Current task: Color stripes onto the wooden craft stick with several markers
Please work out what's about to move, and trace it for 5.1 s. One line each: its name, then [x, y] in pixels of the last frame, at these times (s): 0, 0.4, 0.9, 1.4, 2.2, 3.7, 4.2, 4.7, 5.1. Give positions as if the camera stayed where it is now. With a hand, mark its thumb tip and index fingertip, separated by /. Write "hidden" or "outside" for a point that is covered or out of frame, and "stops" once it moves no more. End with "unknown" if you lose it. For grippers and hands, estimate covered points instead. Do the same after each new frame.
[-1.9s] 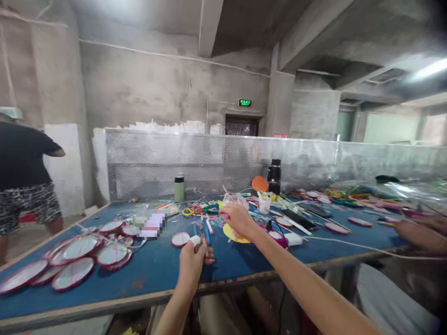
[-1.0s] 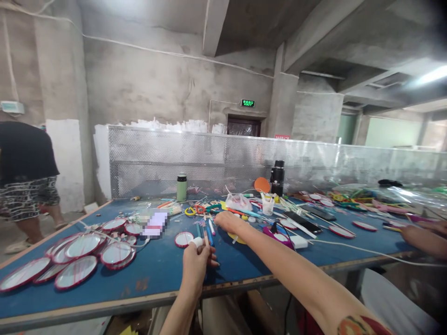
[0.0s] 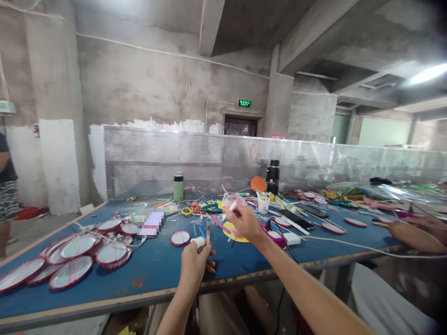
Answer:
white marker with pink end: [230, 210] [232, 238] [231, 249] [233, 250] [228, 248] [229, 252] stops
left hand: [215, 242]/[211, 244] [215, 246]/[210, 253] [216, 246]/[213, 254] [218, 250]/[211, 254] [214, 243]/[211, 251] [210, 248]/[208, 259] stops
right hand: [222, 210]/[224, 211] [222, 234]/[220, 236] [220, 240]/[216, 243] [222, 238]/[220, 248] [217, 239]/[216, 249] [217, 243]/[215, 250] [217, 241]/[216, 251] [218, 240]/[217, 250] [217, 244]/[215, 251]

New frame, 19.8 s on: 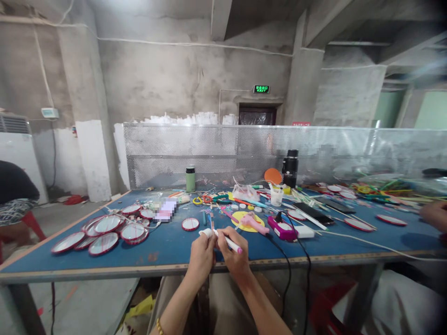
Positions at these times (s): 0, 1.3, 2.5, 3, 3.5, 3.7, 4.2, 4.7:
white marker with pink end: [229, 242] [229, 243] [229, 243] [229, 243] [229, 242] [231, 242] [238, 238] [232, 241]
left hand: [216, 233]/[214, 247] [216, 234]/[213, 247] [217, 233]/[214, 245] [218, 232]/[215, 245] [218, 232]/[215, 244] [218, 232]/[215, 245] [215, 229]/[215, 234] [219, 232]/[218, 239]
right hand: [219, 233]/[217, 238] [219, 233]/[217, 238] [219, 233]/[218, 238] [220, 233]/[218, 238] [221, 233]/[218, 239] [222, 233]/[219, 238] [231, 228]/[227, 234] [224, 231]/[220, 237]

